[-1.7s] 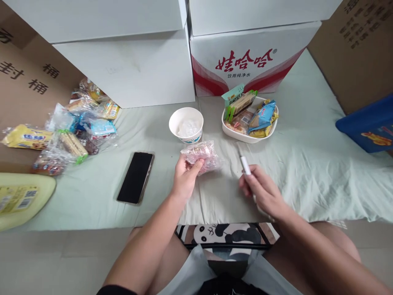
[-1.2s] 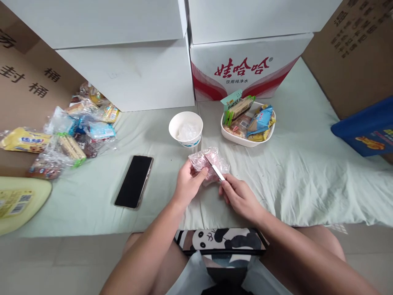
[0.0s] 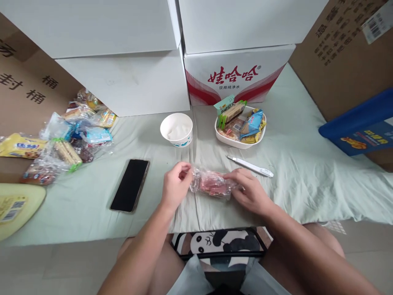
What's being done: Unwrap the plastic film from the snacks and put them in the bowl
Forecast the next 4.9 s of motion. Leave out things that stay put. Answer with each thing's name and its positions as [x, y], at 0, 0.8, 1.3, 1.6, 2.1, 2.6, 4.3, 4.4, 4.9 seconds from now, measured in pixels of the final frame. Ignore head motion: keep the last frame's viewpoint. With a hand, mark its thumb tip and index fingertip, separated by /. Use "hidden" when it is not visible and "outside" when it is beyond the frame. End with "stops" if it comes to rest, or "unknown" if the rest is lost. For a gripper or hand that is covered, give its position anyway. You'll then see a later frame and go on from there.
red snack packet: [214, 184] [212, 177] [212, 177] [211, 178] [218, 195] [254, 121] [244, 117] stops
clear plastic film sheet: [211, 182] [211, 172] [211, 193] [208, 193] [208, 190] [212, 193] [202, 198] [198, 202] [222, 184]
left hand: [193, 170]/[190, 166] [194, 177]/[192, 161] [190, 196]/[192, 197] [184, 170]/[178, 167] [188, 162]/[187, 176] [187, 162]/[186, 176] [210, 185]/[208, 188] unknown
right hand: [237, 186]/[224, 179] [232, 175]/[229, 173] [228, 194]/[228, 201] [217, 181]/[215, 168] [226, 193]/[218, 191] [258, 121]/[252, 116] [193, 181]/[179, 186] [200, 182]/[193, 192] [253, 180]/[253, 189]

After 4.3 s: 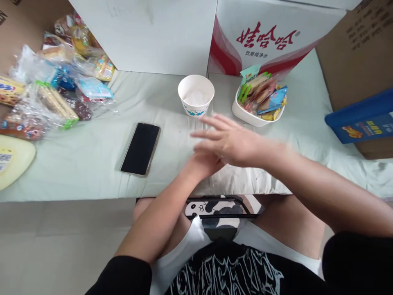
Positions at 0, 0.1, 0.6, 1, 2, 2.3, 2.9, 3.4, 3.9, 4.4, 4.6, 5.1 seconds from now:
clear plastic film sheet: [219, 164] [218, 165] [238, 153] [239, 153] [226, 161] [230, 153] [236, 144] [234, 146] [233, 144] [234, 144] [235, 143] [234, 139]
right hand: [216, 145]/[201, 149] [221, 148]/[213, 156] [269, 150]/[266, 159] [272, 153]/[271, 160] [260, 157]/[257, 161] [260, 153]/[260, 158] [269, 139]/[268, 144] [268, 144]/[264, 149] [270, 142]/[268, 147] [271, 147]/[278, 136] [277, 143]/[279, 133] [280, 142]/[293, 129]

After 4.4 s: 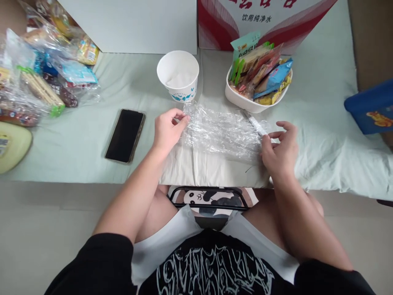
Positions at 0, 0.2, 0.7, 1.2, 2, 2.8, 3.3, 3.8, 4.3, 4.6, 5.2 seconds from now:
clear plastic film sheet: [221, 134] [222, 133] [221, 128] [208, 140] [194, 145] [219, 141] [232, 115] [226, 154] [228, 156] [221, 151] [219, 154]
left hand: [188, 118]/[185, 119] [188, 118]/[186, 118] [187, 111]/[184, 109] [186, 120]/[188, 112] [181, 116]/[177, 102] [200, 141]/[204, 141] [198, 144]/[197, 144] [209, 174]/[210, 164] [208, 172]/[203, 173] [203, 162]/[194, 163] [204, 167]/[200, 171]
right hand: [265, 138]/[274, 125] [271, 133]/[274, 122] [273, 132]/[290, 117] [209, 133]/[201, 106] [206, 156]/[207, 152] [228, 120]/[230, 128] [253, 121]/[246, 125] [237, 169]/[228, 173] [238, 169]/[229, 156] [235, 179]/[229, 156] [238, 149]/[244, 138]

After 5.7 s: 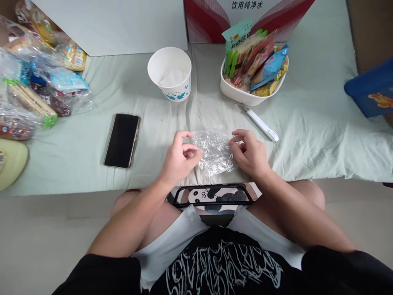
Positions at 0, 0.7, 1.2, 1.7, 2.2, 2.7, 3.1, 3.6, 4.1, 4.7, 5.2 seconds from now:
clear plastic film sheet: [214, 152] [214, 149] [209, 139] [207, 142] [210, 139] [211, 138] [212, 141] [216, 149] [215, 148] [212, 146] [223, 160]
left hand: [200, 153]/[195, 144] [205, 164]/[205, 155] [198, 154]/[208, 157] [193, 152]/[203, 156] [192, 151]/[202, 150] [194, 152]/[204, 151] [200, 157]/[210, 150] [200, 149]/[200, 148] [197, 145]/[199, 137] [209, 154]/[211, 139] [210, 152]/[216, 152]
right hand: [233, 144]/[232, 136] [239, 139]/[232, 131] [229, 163]/[224, 148] [241, 144]/[240, 148] [228, 158]/[232, 157] [239, 150]/[239, 153] [225, 158]/[223, 157] [231, 150]/[230, 142] [234, 145]/[228, 138] [228, 151]/[223, 140] [244, 144]/[232, 143]

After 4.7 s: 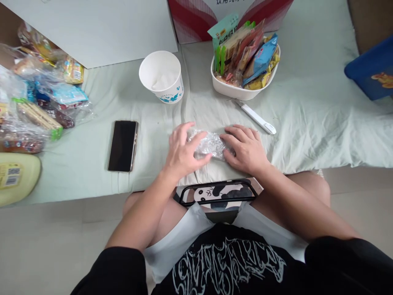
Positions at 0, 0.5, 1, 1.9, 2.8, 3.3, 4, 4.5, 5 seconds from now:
clear plastic film sheet: [209, 144] [219, 157] [225, 147] [220, 141] [204, 130] [218, 136] [226, 154] [219, 150] [218, 145]
left hand: [207, 152]/[207, 138] [206, 150]/[212, 150] [222, 149]/[216, 156] [209, 142]/[209, 142] [201, 133]/[203, 134] [212, 142]/[210, 138] [213, 143]/[214, 144] [216, 146]/[208, 133] [216, 144]/[211, 149]
right hand: [225, 148]/[219, 137] [238, 140]/[228, 140] [222, 141]/[224, 150] [215, 154]/[219, 128] [220, 147]/[223, 147] [214, 148]/[222, 126] [230, 143]/[227, 145] [227, 145]/[225, 132] [216, 151]/[218, 138]

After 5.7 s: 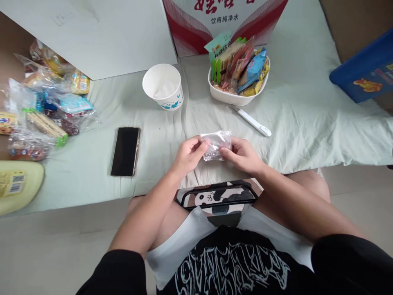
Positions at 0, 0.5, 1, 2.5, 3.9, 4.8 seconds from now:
clear plastic film sheet: [216, 145] [213, 155] [174, 76] hidden hidden hidden
film-wrapped light blue and red snack: [76, 106] [76, 106] [76, 106] [76, 106] [75, 106] [101, 119]
film-wrapped small yellow snack: [80, 84] [80, 84] [80, 84] [80, 84] [80, 84] [91, 105]
left hand: [213, 143]/[209, 148] [206, 140]/[198, 154] [128, 115]/[156, 124] [143, 117]/[145, 123] [104, 132]/[99, 141] [93, 129]/[97, 140]
right hand: [218, 148]/[218, 150] [217, 139]/[220, 154] [180, 91]/[183, 91] [138, 82]/[142, 84] [71, 109]/[68, 97] [89, 103]/[95, 103]

